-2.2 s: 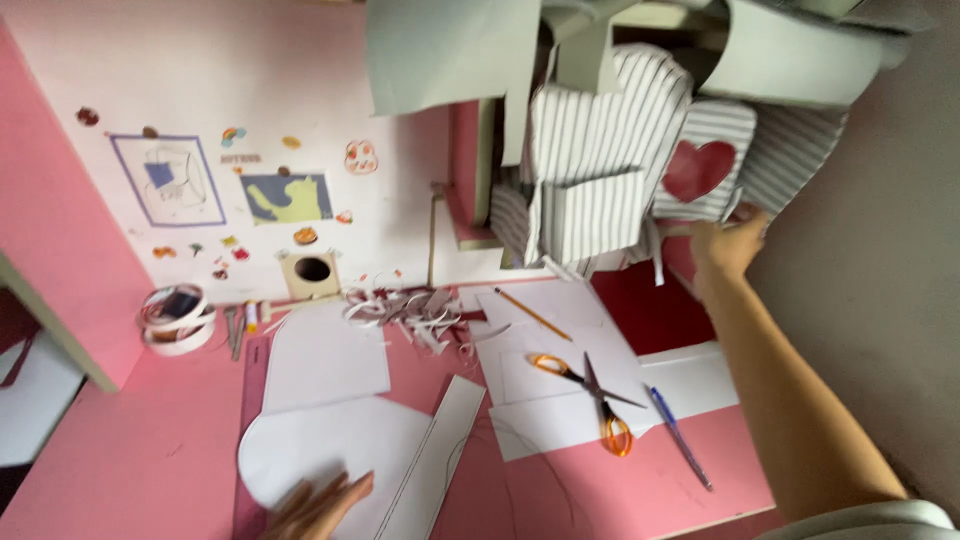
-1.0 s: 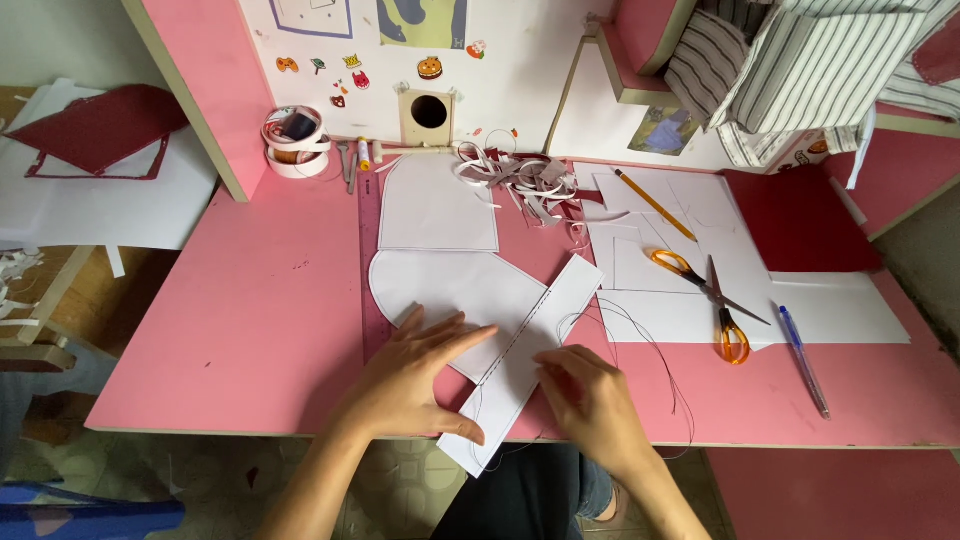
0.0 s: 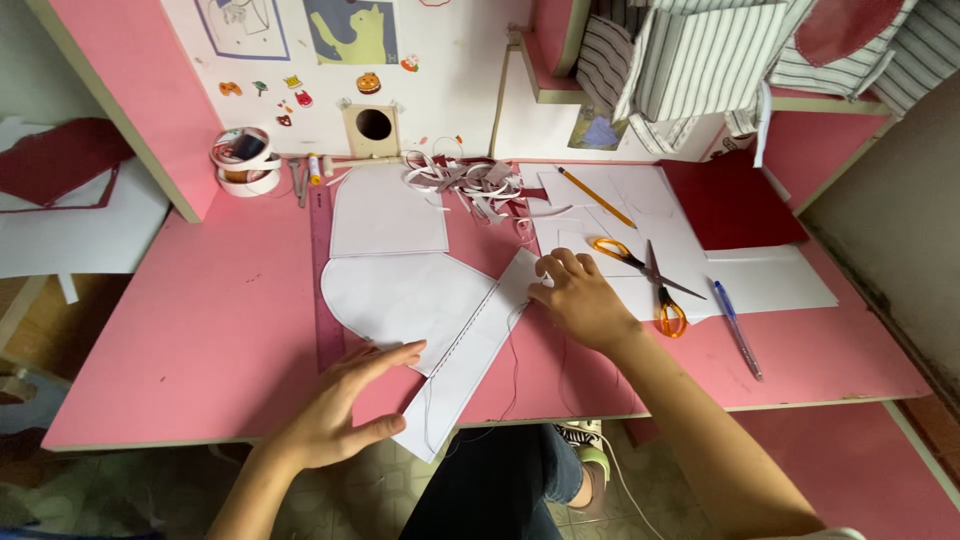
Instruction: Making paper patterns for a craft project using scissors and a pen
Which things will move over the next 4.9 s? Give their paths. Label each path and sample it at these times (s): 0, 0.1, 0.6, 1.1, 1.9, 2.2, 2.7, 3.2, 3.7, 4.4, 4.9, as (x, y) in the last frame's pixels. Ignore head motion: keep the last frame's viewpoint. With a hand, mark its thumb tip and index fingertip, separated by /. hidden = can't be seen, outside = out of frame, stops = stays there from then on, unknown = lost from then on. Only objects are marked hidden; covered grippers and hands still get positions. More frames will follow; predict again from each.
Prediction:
needle with black thread: (531, 307) (529, 304) (542, 306) (571, 331) (637, 354) (515, 343) (464, 399) (460, 401) (463, 400) (458, 399) (447, 391)
left hand: (409, 421)/(421, 347) (401, 389)/(417, 337) (415, 399)/(421, 366) (416, 399)/(420, 369) (417, 402)/(422, 362) (423, 442)/(421, 368) (421, 433)/(421, 393) (421, 435)/(418, 391) (420, 435)/(417, 391) (421, 434)/(416, 393) (419, 436)/(419, 373)
right hand: (558, 303)/(535, 294) (558, 303)/(542, 289) (548, 304)/(543, 296) (579, 328)/(574, 336) (649, 324)/(635, 332) (522, 354)/(516, 339) (468, 406)/(458, 401) (460, 407)/(460, 406) (467, 406)/(464, 403) (457, 406)/(457, 408) (446, 389)/(440, 391)

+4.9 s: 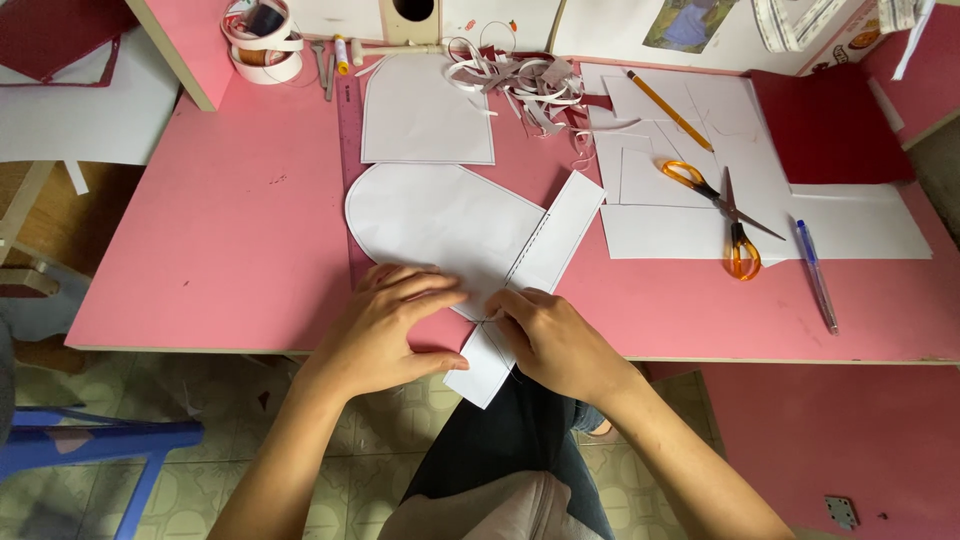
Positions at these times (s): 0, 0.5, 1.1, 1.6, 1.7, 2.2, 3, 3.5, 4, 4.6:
needle with black thread: (486, 318) (489, 322) (472, 316) (471, 318) (474, 318) (374, 306) (490, 350) (492, 342) (505, 368) (475, 328)
left hand: (464, 366)/(467, 299) (465, 324)/(465, 324) (425, 319)/(431, 313) (463, 318)/(472, 300) (471, 315)/(478, 294) (313, 232)/(321, 230) (468, 335)/(476, 345) (480, 325)/(488, 328) (485, 362)/(492, 365) (460, 306)/(475, 317)
right hand: (499, 320)/(492, 321) (523, 332)/(509, 313) (522, 315)/(505, 303) (543, 324)/(505, 308) (545, 322)/(507, 311) (542, 321)/(500, 309) (531, 313)/(505, 312) (522, 315)/(505, 311) (521, 307)/(530, 334) (513, 315)/(500, 308)

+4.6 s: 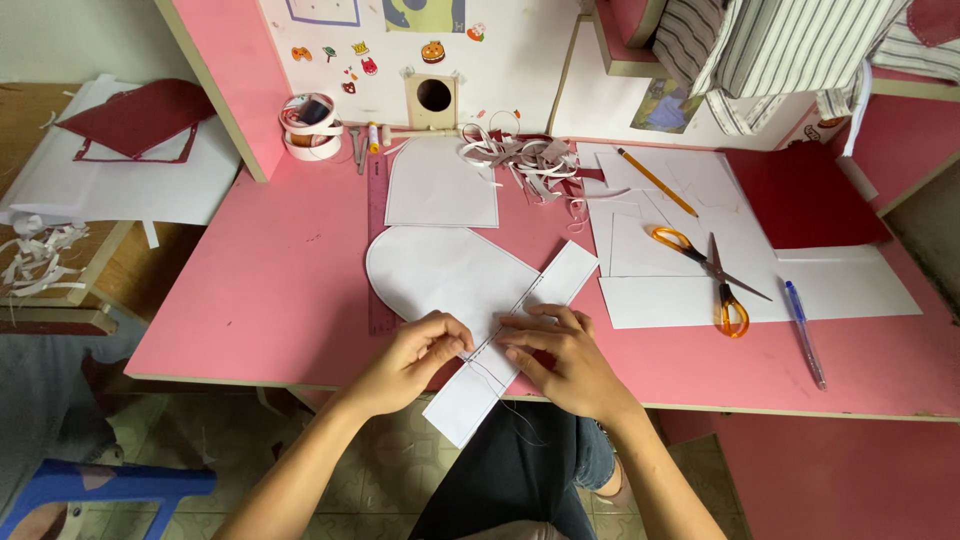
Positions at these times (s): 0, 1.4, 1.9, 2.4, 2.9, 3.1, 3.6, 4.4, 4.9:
needle with black thread: (474, 361) (408, 338) (392, 316) (373, 321) (385, 331) (377, 331) (387, 346) (311, 266) (441, 337)
left hand: (462, 341)/(475, 352) (377, 335)/(377, 330) (371, 306)/(361, 296) (327, 262)/(322, 234) (372, 332)/(367, 327) (366, 327)/(365, 321) (378, 355)/(373, 350) (269, 250)/(286, 231) (439, 337)/(437, 337)

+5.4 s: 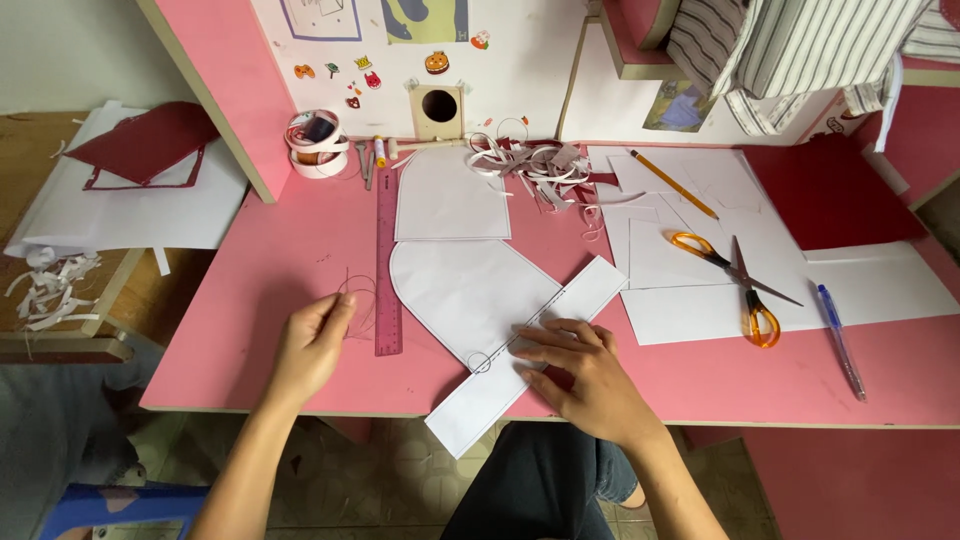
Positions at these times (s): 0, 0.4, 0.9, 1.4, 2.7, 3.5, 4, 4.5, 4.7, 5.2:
needle with black thread: (360, 305) (347, 317) (361, 328) (366, 333) (359, 343) (399, 325) (435, 313) (417, 315) (432, 324) (413, 328)
left hand: (350, 299)/(331, 335) (316, 326)/(311, 336) (474, 370)/(469, 372) (479, 351)/(449, 388) (478, 356)/(439, 373) (491, 319)/(493, 334) (459, 287)/(461, 279) (404, 318)/(401, 319) (419, 356)/(425, 340) (390, 350)/(418, 347)
right hand: (524, 377)/(511, 355) (516, 377)/(509, 351) (519, 370)/(505, 338) (513, 378)/(494, 350) (497, 422)/(483, 373) (480, 452)/(470, 377) (480, 447)/(468, 378) (484, 440)/(469, 376) stops

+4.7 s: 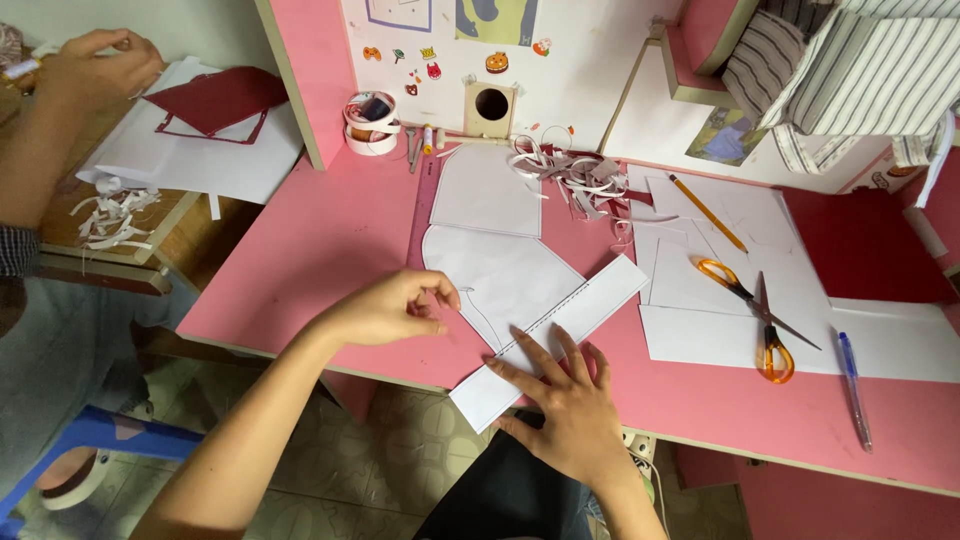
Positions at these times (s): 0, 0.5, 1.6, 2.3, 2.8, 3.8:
needle with black thread: (462, 303) (441, 306) (387, 304) stops
left hand: (445, 331)/(452, 317) (417, 321)/(443, 324) (465, 340)/(471, 346) (477, 338)/(491, 342) (478, 337)/(490, 346) (467, 335)/(493, 347)

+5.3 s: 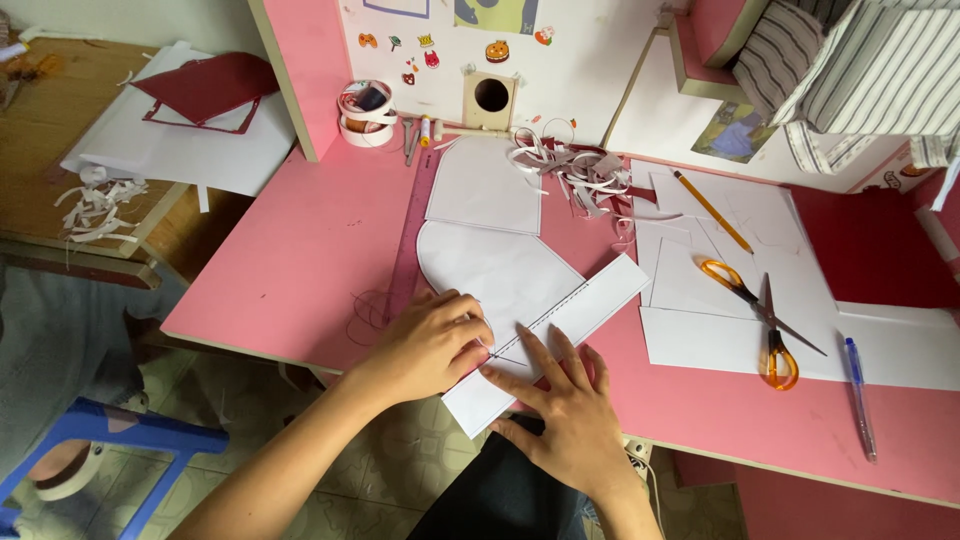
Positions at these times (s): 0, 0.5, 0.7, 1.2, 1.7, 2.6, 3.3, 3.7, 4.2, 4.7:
needle with black thread: (381, 316) (388, 318) (404, 323) (436, 326) (443, 335) (445, 334) (362, 276) (355, 296) (369, 308) (322, 267)
left hand: (484, 346)/(483, 346) (479, 351)/(501, 355) (505, 335)/(506, 351) (361, 244)/(365, 245) (430, 323)/(439, 323) (436, 315)/(441, 313) (244, 179)/(244, 180) (231, 177)/(226, 163) (324, 291)/(318, 300) (166, 198)/(168, 195)

